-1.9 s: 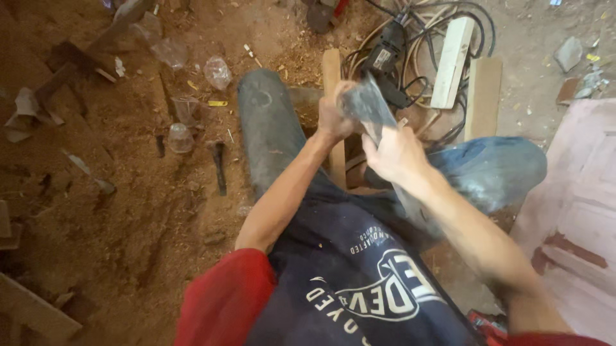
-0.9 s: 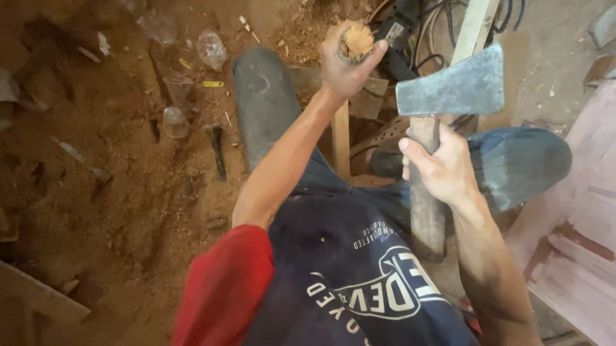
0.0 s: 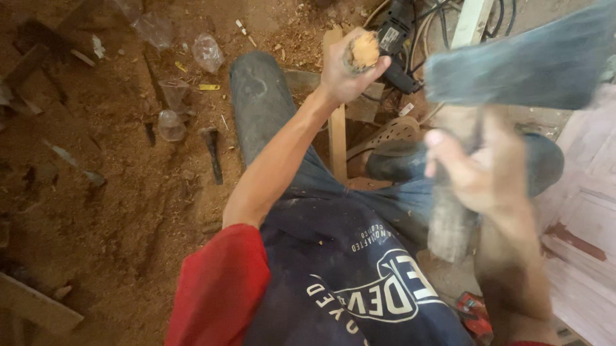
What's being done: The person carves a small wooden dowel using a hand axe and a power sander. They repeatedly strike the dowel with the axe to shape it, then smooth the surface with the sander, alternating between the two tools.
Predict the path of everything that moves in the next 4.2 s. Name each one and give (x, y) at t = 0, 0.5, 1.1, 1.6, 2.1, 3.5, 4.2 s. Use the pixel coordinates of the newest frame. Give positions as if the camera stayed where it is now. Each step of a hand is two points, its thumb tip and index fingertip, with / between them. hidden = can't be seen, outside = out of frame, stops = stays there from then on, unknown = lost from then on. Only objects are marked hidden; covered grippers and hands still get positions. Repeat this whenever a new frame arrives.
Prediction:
hand axe with wooden handle: (466, 125) (458, 64) (551, 67) (490, 67) (432, 82) (378, 82) (391, 135)
chisel with frayed round wooden handle: (362, 54) (352, 58) (352, 68) (349, 53) (346, 44) (337, 64) (337, 59)
left hand: (387, 59)/(375, 50) (379, 62)/(366, 54) (376, 66)/(364, 58) (371, 57)/(361, 53) (366, 50)/(356, 47) (365, 49)/(360, 38) (352, 5)/(350, 17)
right hand: (435, 131)/(445, 124) (426, 88)/(443, 69) (447, 46)/(455, 34) (450, 74)/(453, 71) (405, 97)/(416, 81) (364, 87)/(373, 77) (373, 134)/(374, 134)

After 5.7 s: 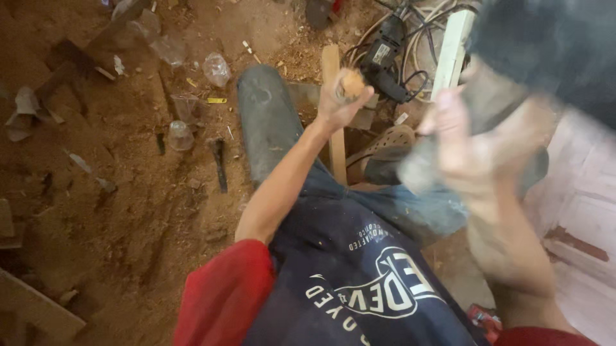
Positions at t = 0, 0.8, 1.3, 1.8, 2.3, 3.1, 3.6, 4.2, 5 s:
hand axe with wooden handle: (501, 86) (420, 150) (411, 145) (414, 144) (369, 98) (474, 63) (475, 70) (469, 89) (384, 104)
chisel with frayed round wooden handle: (348, 86) (340, 74) (344, 66) (346, 68) (322, 74) (342, 75) (342, 76) (346, 59) (338, 86)
left hand: (368, 92)/(358, 79) (369, 76)/(355, 77) (368, 62)/(354, 65) (370, 71)/(354, 71) (346, 73)/(339, 69) (366, 81)/(355, 72) (364, 77)/(358, 73) (365, 64)/(360, 61) (350, 55)/(345, 49)
right hand: (401, 117)/(409, 107) (398, 160)/(404, 157) (390, 155)/(396, 151) (392, 154)/(396, 149) (356, 106)/(372, 89) (412, 95)/(431, 64) (426, 84)/(440, 82) (393, 89)/(410, 49) (370, 114)/(380, 103)

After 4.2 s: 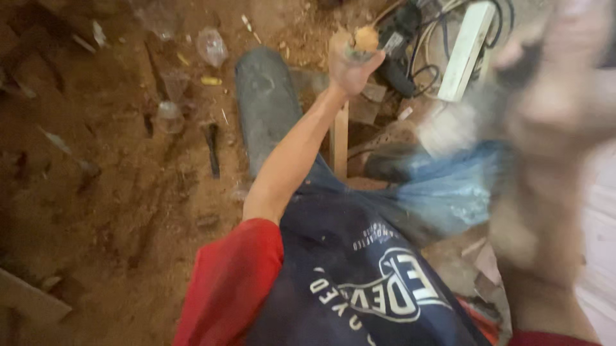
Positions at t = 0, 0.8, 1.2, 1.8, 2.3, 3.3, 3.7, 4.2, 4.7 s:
hand axe with wooden handle: (501, 82) (401, 94) (404, 136) (402, 161) (432, 134) (392, 132) (460, 122) (435, 141) (428, 144)
chisel with frayed round wooden handle: (362, 44) (351, 72) (339, 80) (338, 83) (344, 50) (350, 99) (355, 88) (361, 54) (355, 56)
left hand: (381, 51)/(376, 48) (367, 40)/(361, 33) (357, 40)/(353, 38) (367, 38)/(359, 48) (368, 55)/(363, 53) (375, 105)/(370, 92) (381, 86)/(369, 84) (394, 50)/(381, 50) (384, 55)/(371, 61)
right hand: (419, 77)/(440, 36) (386, 104)/(397, 92) (387, 148)/(389, 149) (387, 159)/(385, 157) (408, 143)/(411, 141) (380, 145)/(394, 131) (427, 134)/(437, 119) (410, 154)/(414, 148) (404, 157)/(408, 151)

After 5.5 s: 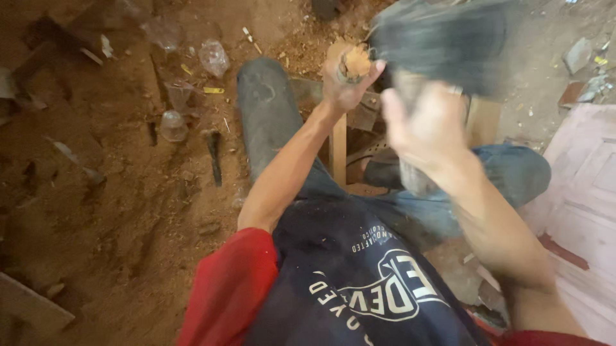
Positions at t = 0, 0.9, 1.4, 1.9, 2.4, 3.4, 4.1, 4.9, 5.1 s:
hand axe with wooden handle: (424, 86) (552, 70) (555, 72) (545, 72) (469, 75) (386, 112) (399, 142) (412, 150) (451, 154)
chisel with frayed round wooden handle: (353, 65) (357, 56) (357, 71) (355, 75) (346, 32) (345, 54) (337, 76) (343, 63) (359, 97)
left hand: (378, 61)/(364, 59) (377, 60)/(367, 63) (375, 77)/(364, 73) (373, 76)/(364, 68) (365, 49)/(359, 53) (356, 52)/(359, 52) (356, 20)/(353, 27) (370, 64)/(362, 68) (381, 97)/(369, 97)
right hand: (387, 95)/(405, 78) (465, 77)/(474, 78) (471, 88)/(482, 71) (456, 76)/(462, 75) (437, 97)/(455, 81) (375, 122)/(390, 100) (385, 154)/(387, 154) (393, 163)/(398, 159) (415, 169)/(421, 159)

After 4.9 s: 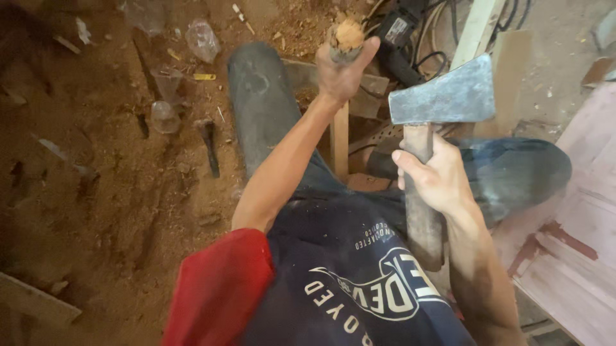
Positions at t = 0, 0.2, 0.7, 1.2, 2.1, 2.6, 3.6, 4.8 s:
hand axe with wooden handle: (420, 139) (462, 147) (520, 118) (427, 118) (424, 144) (425, 139) (602, 72) (510, 68)
chisel with frayed round wooden handle: (346, 40) (363, 79) (354, 64) (349, 36) (355, 35) (356, 39) (370, 42) (366, 36)
left hand: (376, 41)/(367, 46) (388, 79)/(374, 78) (378, 68)/(366, 69) (379, 49)/(366, 50) (386, 36)/(370, 44) (387, 38)/(372, 43) (394, 49)/(383, 37) (387, 51)/(378, 41)
right hand: (399, 154)/(404, 149) (422, 163)/(430, 151) (447, 133)/(452, 121) (402, 136)/(414, 122) (402, 155)/(408, 149) (403, 153)/(409, 146) (517, 68)/(532, 54) (390, 106)/(413, 75)

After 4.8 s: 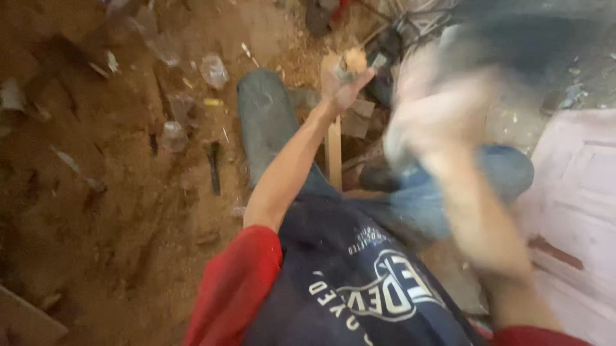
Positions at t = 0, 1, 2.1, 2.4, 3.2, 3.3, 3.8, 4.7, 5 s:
hand axe with wooden handle: (462, 72) (516, 88) (486, 48) (398, 74) (378, 89) (368, 112) (365, 133) (402, 126) (405, 129)
chisel with frayed round wooden handle: (352, 64) (347, 66) (347, 51) (346, 78) (340, 82) (337, 102) (331, 68) (343, 58) (342, 56)
left hand: (369, 76)/(362, 68) (369, 73)/(359, 61) (361, 56)/(356, 52) (359, 51)/(346, 44) (364, 84)/(353, 80) (355, 86)/(347, 80) (348, 51)/(341, 54) (366, 58)/(357, 62) (368, 57)/(359, 61)
right hand: (373, 107)/(390, 84) (443, 88)/(467, 52) (384, 81)/(402, 54) (397, 91)/(410, 76) (369, 101)/(380, 88) (360, 126)/(372, 108) (352, 142)/(355, 147) (382, 138)/(387, 130) (385, 144)/(391, 133)

